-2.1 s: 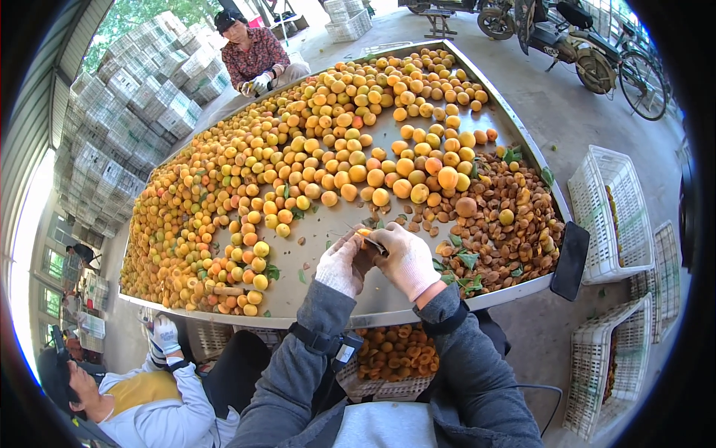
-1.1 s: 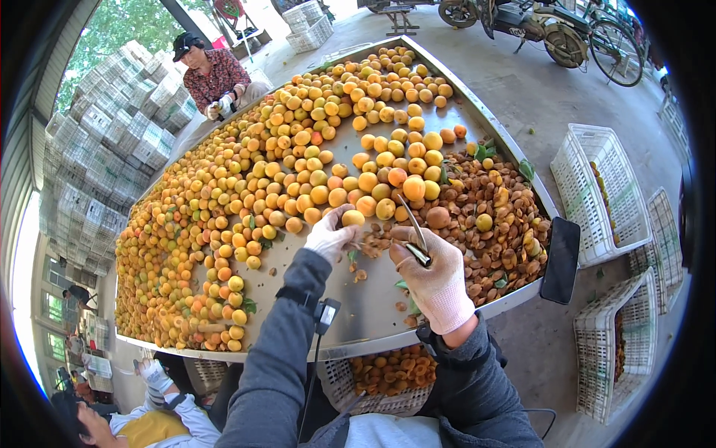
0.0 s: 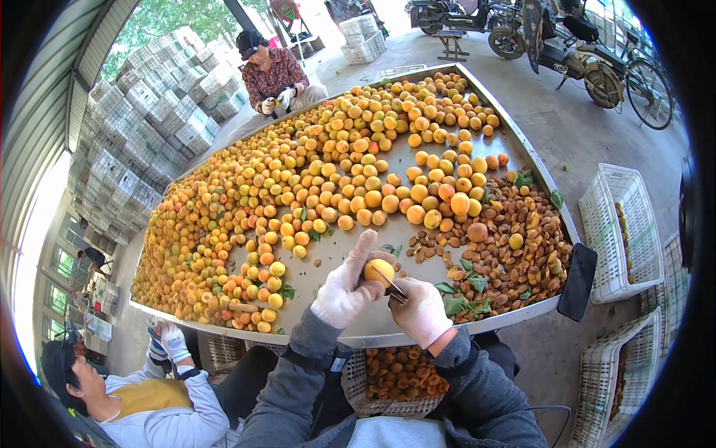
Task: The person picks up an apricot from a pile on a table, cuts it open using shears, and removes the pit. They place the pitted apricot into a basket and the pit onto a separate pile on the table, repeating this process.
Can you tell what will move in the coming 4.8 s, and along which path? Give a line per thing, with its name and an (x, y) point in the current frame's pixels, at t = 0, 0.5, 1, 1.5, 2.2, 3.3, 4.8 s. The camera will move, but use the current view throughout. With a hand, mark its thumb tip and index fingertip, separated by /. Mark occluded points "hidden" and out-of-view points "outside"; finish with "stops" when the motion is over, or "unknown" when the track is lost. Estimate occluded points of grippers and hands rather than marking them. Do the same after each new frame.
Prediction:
curved knife with red handle: (396, 291) (398, 291) (427, 273) (418, 269) (443, 259) (403, 267) (503, 267)
yellow-orange apricot: (378, 272) (387, 269) (360, 262) (373, 283) (381, 295) (371, 274) hidden
left hand: (379, 288)/(372, 234) (402, 283)/(381, 248) (373, 276)/(360, 241) (350, 287)/(366, 261) (367, 279)/(390, 279) (355, 257)/(374, 253) (412, 275)/(409, 250)
right hand: (395, 294)/(391, 289) (391, 286)/(391, 283) (403, 291)/(396, 286) (394, 276)/(391, 270) (429, 244)/(428, 228) (387, 270)/(383, 254) (513, 231)/(503, 220)

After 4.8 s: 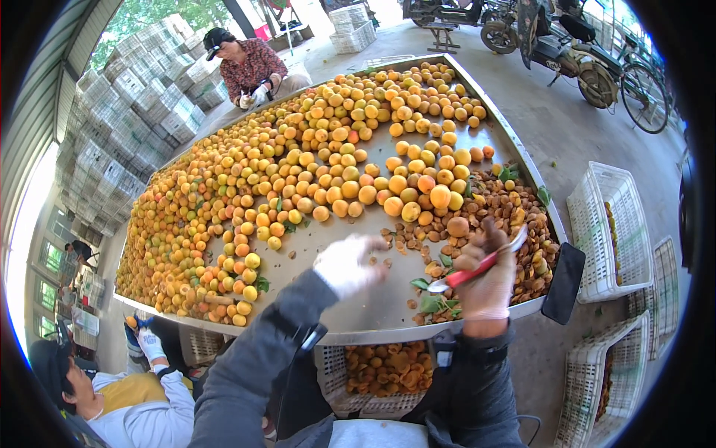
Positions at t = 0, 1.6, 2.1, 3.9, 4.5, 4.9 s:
curved knife with red handle: (481, 267) (361, 295) (362, 291) (378, 246) (387, 249) (390, 256)
yellow apricot: (411, 211) (327, 277) (333, 279) hidden (297, 285) (257, 305)
left hand: (383, 272)/(381, 246) (329, 290)/(329, 254) (348, 294)/(335, 252) (350, 262)/(343, 252) (287, 278)/(300, 269) (255, 290)/(268, 280)
right hand: (492, 229)/(482, 217) (356, 307)/(348, 299) (353, 296)/(351, 292) (351, 264)/(352, 254) (367, 256)/(367, 246) (371, 259)/(373, 267)

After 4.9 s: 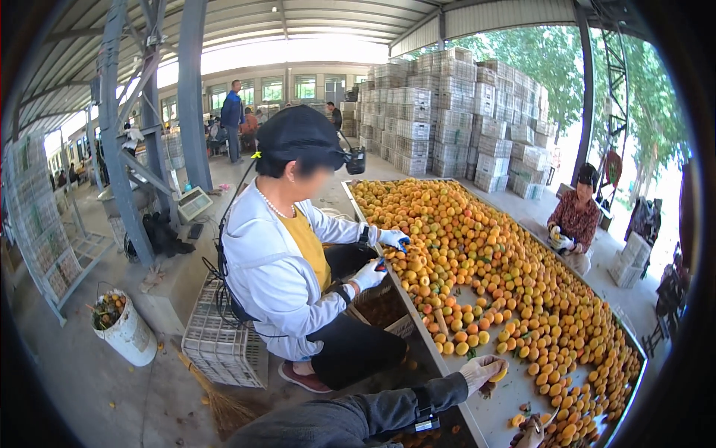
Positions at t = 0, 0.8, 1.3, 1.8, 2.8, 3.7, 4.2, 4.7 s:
yellow apricot: (498, 371) (477, 361) (484, 389) (496, 421) (520, 419) (519, 420) (520, 420) (500, 427)
left hand: (504, 364)/(505, 365) (483, 347)/(489, 357) (483, 366)/(497, 379) (504, 405)/(508, 415) (519, 418)/(513, 419) (520, 417)/(523, 421) (513, 422)/(512, 425) (512, 417)/(509, 424)
right hand: (534, 418)/(527, 422) (540, 421)/(535, 420) (549, 429)/(549, 426) (562, 412)/(566, 404) (561, 415)/(556, 414) (550, 413)/(546, 415) (567, 415)/(562, 415) (565, 422)/(566, 414)

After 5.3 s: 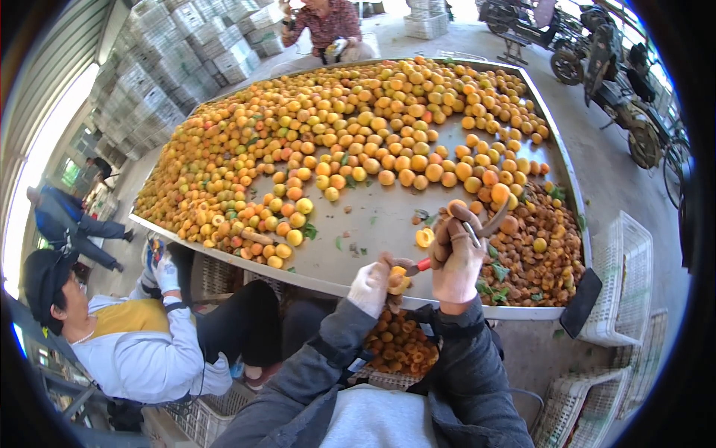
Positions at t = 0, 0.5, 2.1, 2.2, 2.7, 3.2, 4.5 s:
curved knife with red handle: (461, 241) (467, 240) (406, 269) (418, 263) (442, 254) (525, 234) (503, 241)
yellow apricot: (397, 280) (426, 246) (402, 255) (395, 249) (408, 251) hidden hidden
left hand: (382, 253)/(411, 265) (421, 264)/(428, 263) (394, 248)/(400, 237) (386, 241)/(396, 233) (397, 232)/(414, 235) (423, 240)/(423, 232) (416, 285)/(422, 270)
right hand: (457, 224)/(455, 209) (464, 219)/(456, 206) (402, 271)/(407, 257) (411, 262)/(420, 253) (427, 251)/(429, 245) (504, 221)/(504, 212) (493, 215)/(492, 208)

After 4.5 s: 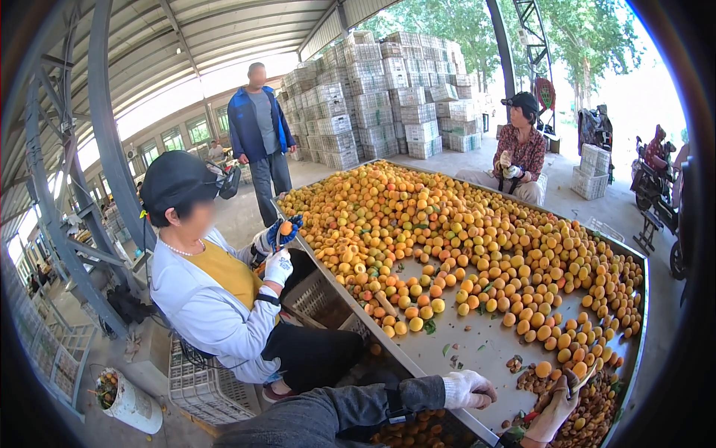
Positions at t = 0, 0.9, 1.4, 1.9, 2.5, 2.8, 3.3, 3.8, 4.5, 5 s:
curved knife with red handle: (559, 399) (548, 394) (542, 390) (538, 391) (520, 383) (514, 387) (502, 389) (554, 385) (579, 419) (550, 388)
orange apricot: (543, 370) (543, 370) (543, 370) (543, 370) (543, 370) (543, 370) (543, 370) (543, 370) (515, 360) (492, 351)
left hand: (483, 403)/(492, 395) (468, 394)/(478, 386) (467, 393)/(476, 385) (472, 393)/(481, 383) (510, 376)/(519, 360) (517, 377)/(524, 367) (518, 365)/(519, 365) (521, 318)/(523, 320) (534, 377)/(535, 373) (489, 348)/(495, 339)
right hand: (565, 376)/(567, 371) (550, 374)/(549, 366) (543, 370)/(542, 361) (540, 371)/(541, 366) (507, 375)/(507, 374) (498, 382)/(497, 380) (495, 384)/(489, 396) (548, 381)/(537, 384) (588, 406)/(587, 398) (555, 373)/(553, 368)

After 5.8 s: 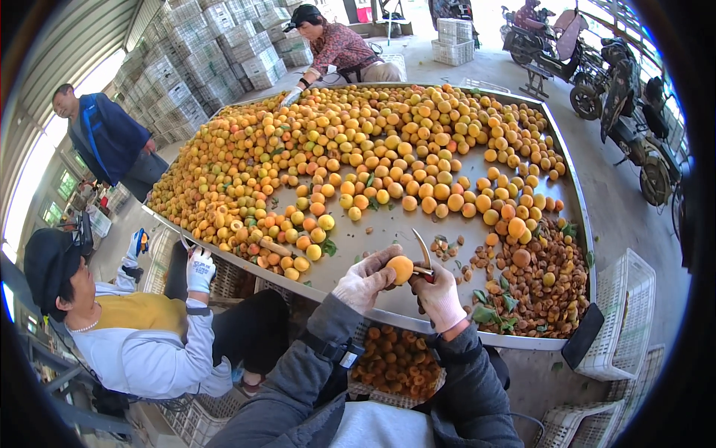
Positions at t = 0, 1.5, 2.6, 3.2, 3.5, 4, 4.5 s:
curved knife with red handle: (424, 267) (412, 286) (409, 291) hidden hidden hidden hidden
orange apricot: (399, 269) (396, 267) (394, 273) (418, 266) (415, 263) (403, 265) (406, 268)
left hand: (391, 270)/(396, 252) (398, 282)/(390, 244) (401, 284)/(389, 249) (428, 278)/(415, 240) (429, 275)/(414, 240) (416, 273)/(407, 244) (418, 276)/(413, 238)
right hand: (411, 279)/(411, 271) (406, 289)/(402, 281) (400, 291)/(398, 292) (411, 275)/(410, 273) (412, 275)/(410, 274) (372, 255)/(370, 256) (391, 271)/(385, 270)

